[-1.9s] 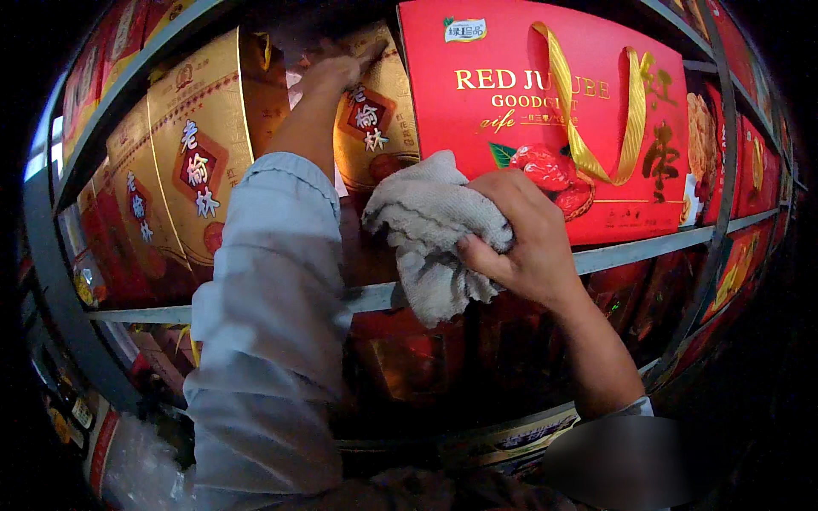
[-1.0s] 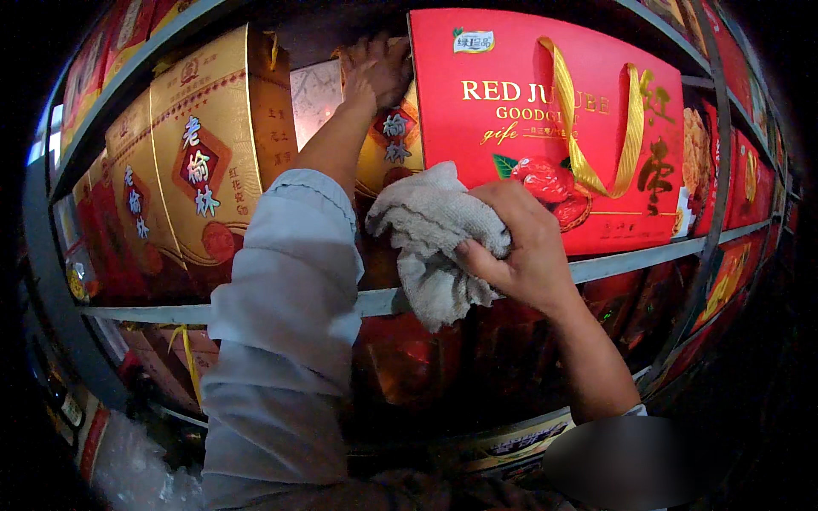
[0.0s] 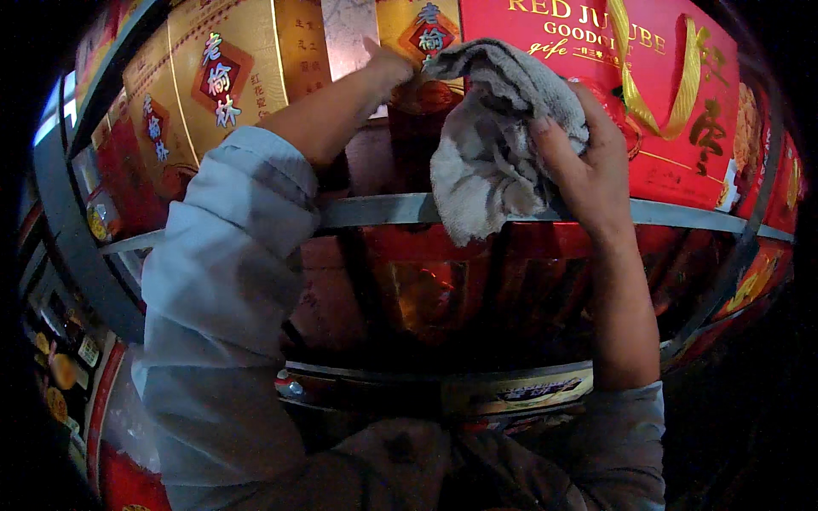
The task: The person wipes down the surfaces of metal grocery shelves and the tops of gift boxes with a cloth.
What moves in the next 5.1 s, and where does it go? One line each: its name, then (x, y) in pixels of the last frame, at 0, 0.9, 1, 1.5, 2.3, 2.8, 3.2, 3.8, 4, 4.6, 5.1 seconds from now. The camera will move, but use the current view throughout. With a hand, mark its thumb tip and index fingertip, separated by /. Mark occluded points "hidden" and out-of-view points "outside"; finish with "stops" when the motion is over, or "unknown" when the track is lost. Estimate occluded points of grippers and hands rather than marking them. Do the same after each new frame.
grey cleaning cloth: (496, 138) (475, 134) (494, 137) (496, 138) (494, 137) (488, 136) (487, 137) (491, 137) (490, 135) (482, 142) (480, 143)
gold and maroon liquor box: (424, 61) (398, 56) (418, 59) (432, 54) (429, 54) (408, 51) (412, 53) (414, 47) (416, 47) (402, 53) (403, 55)
left hand: (407, 71)/(380, 45) (356, 63)/(336, 55) (374, 53)/(365, 60) (418, 55)/(372, 50) (438, 63)/(394, 37) (401, 92)/(403, 51) (451, 64)/(449, 22) (395, 90)/(411, 33) (407, 78)/(398, 27) outside outside
right hand: (533, 123)/(538, 93) (505, 120)/(511, 90) (515, 123)/(522, 95) (518, 125)/(528, 96) (527, 130)/(536, 101) (526, 128)/(531, 99) (520, 127)/(530, 96) (526, 127)/(532, 98) (524, 127)/(531, 97) (514, 137)/(526, 95) (524, 134)/(529, 95)

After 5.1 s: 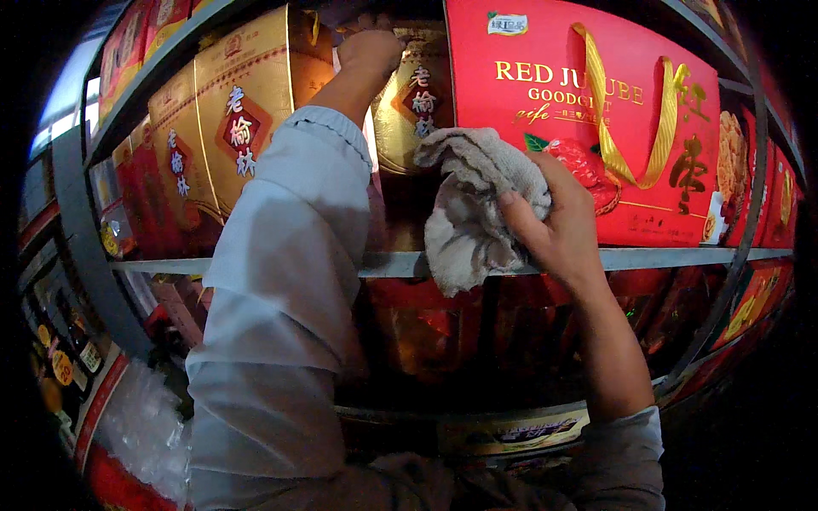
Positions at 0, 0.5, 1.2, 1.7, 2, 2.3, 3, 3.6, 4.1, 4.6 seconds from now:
grey cleaning cloth: (476, 204) (491, 200) (492, 198) stops
gold and maroon liquor box: (414, 112) (407, 120) (404, 119) (416, 127) (413, 129) (405, 128) stops
left hand: (402, 41)/(385, 28) (376, 49)/(373, 44) (401, 26)/(388, 20) (446, 27)/(422, 16) (464, 31)/(440, 0) (459, 38)/(413, 0) (452, 25)/(401, 14) (452, 14)/outside (438, 6)/outside (452, 9)/outside
right hand: (514, 196)/(519, 160) (525, 193)/(535, 161) (526, 184)/(534, 156) (529, 181)/(534, 155) (532, 181)/(537, 155) (533, 180)/(539, 157) (533, 178)/(540, 155) (531, 176)/(537, 153) (537, 174)/(539, 155) (536, 167)/(535, 152)

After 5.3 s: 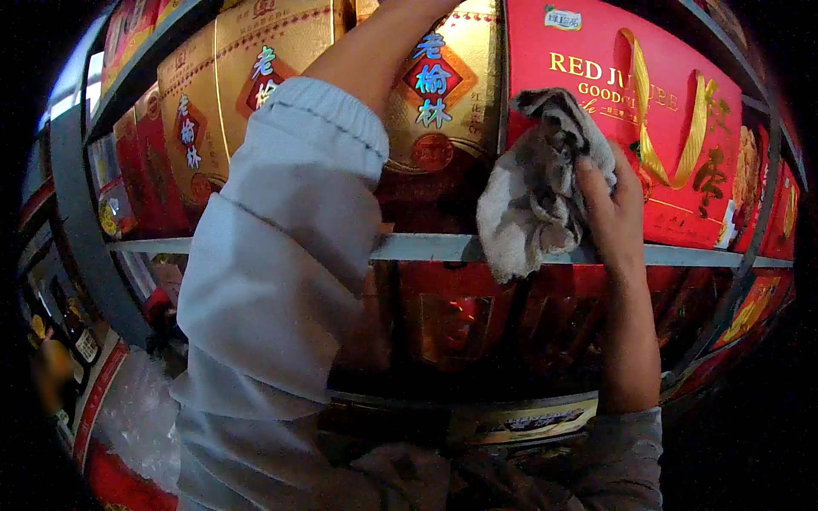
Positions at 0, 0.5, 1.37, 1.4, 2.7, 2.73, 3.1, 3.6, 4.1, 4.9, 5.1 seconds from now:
grey cleaning cloth: (539, 183) (541, 181) (509, 201) (512, 198) (489, 63) (496, 62) (495, 49) (526, 69) (541, 79) stops
gold and maroon liquor box: (435, 107) (432, 104) (437, 94) (441, 95) (438, 98) (441, 97) (440, 99) (452, 106) stops
left hand: outside (447, 15)/outside (412, 141)/(388, 107) (413, 141)/(390, 109) (423, 222)/(420, 214) (427, 224)/(420, 219) (442, 210)/(423, 198) (421, 183)/(412, 132) (406, 172)/(392, 110) (412, 93)/(385, 83) (417, 113)/(390, 96)
right hand: (581, 160)/(581, 145) (582, 157)/(579, 145) (504, 156)/(513, 135) (506, 158)/(516, 138) outside outside outside outside outside outside outside

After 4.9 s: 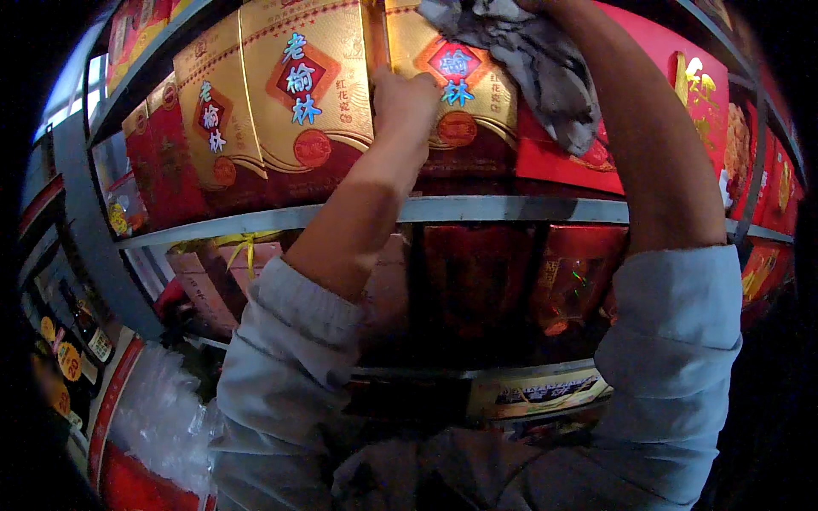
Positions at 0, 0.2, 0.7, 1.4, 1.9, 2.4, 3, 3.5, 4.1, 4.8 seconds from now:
grey cleaning cloth: (537, 61) (537, 66) (537, 80) (553, 76) (546, 173) (547, 181) (552, 183) (554, 186) (558, 185) (535, 184)
gold and maroon liquor box: (455, 87) (458, 89) (456, 90) (466, 88) (462, 83) (462, 83) (460, 81) (450, 74) stops
left hand: (429, 77)/(401, 69) (436, 94)/(408, 81) (430, 121)/(416, 107) (407, 106)/(394, 77) (375, 153)/(359, 88) (381, 157)/(376, 93) (390, 158)/(389, 96) (389, 167)/(389, 100) (345, 173)/(348, 109) (281, 116)/(249, 81)
right hand: outside outside outside outside (534, 106)/(531, 104) (539, 141)/(532, 109) (548, 126)/(531, 111) (540, 154)/(533, 113) (546, 147)/(540, 119) (533, 141)/(518, 123)

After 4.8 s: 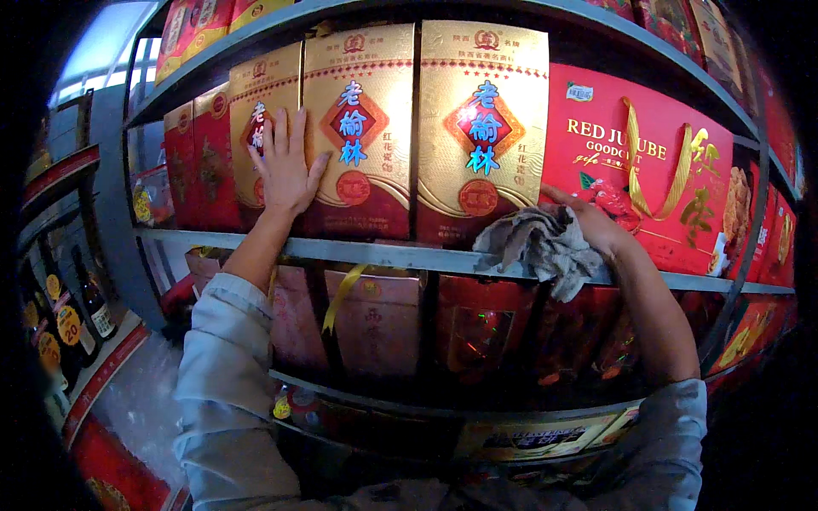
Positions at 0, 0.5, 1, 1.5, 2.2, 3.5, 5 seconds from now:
grey cleaning cloth: (543, 245) (546, 244) (543, 230) (682, 267) (679, 277) (672, 288) (675, 279)
left hand: (324, 151)/(299, 112) (324, 151)/(299, 112) (476, 204)/(484, 152) (586, 196)/(551, 152) (564, 186)/(538, 139) (528, 192)/(548, 146) (545, 212)/(541, 164)
right hand: (545, 206)/(534, 188) (551, 205)/(539, 189) (572, 187)/(561, 186) (709, 244)/(707, 232) (698, 252)/(696, 228) (690, 260)/(680, 241) (692, 235)/(681, 244)

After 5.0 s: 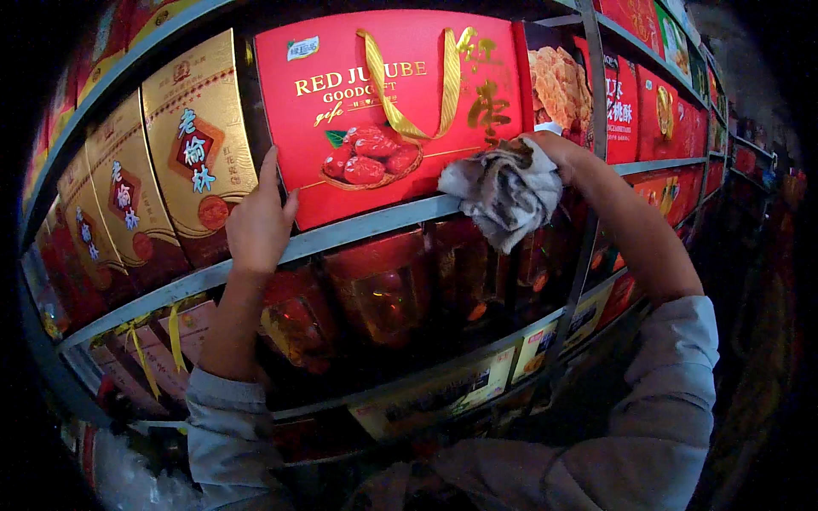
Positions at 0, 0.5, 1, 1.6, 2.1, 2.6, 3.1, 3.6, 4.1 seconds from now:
grey cleaning cloth: (506, 192) (503, 191) (504, 187) (509, 198) (573, 158) (544, 187) (353, 244) (184, 311) (217, 483)
left hand: (291, 193)/(267, 151) (290, 193)/(266, 153) (289, 193)/(283, 162) (288, 201)/(280, 169) (277, 195)/(267, 172) (272, 183)/(250, 155) (286, 273)/(260, 249) (249, 465)/(228, 452) (247, 485)/(209, 478)
right hand: (508, 138)/(500, 152) (511, 139)/(502, 152) (509, 135)/(498, 149) (529, 144)/(519, 135) (620, 118)/(616, 108) (567, 172)/(574, 166) (371, 217)/(379, 206) (179, 284)/(179, 271) (208, 477)/(196, 463)

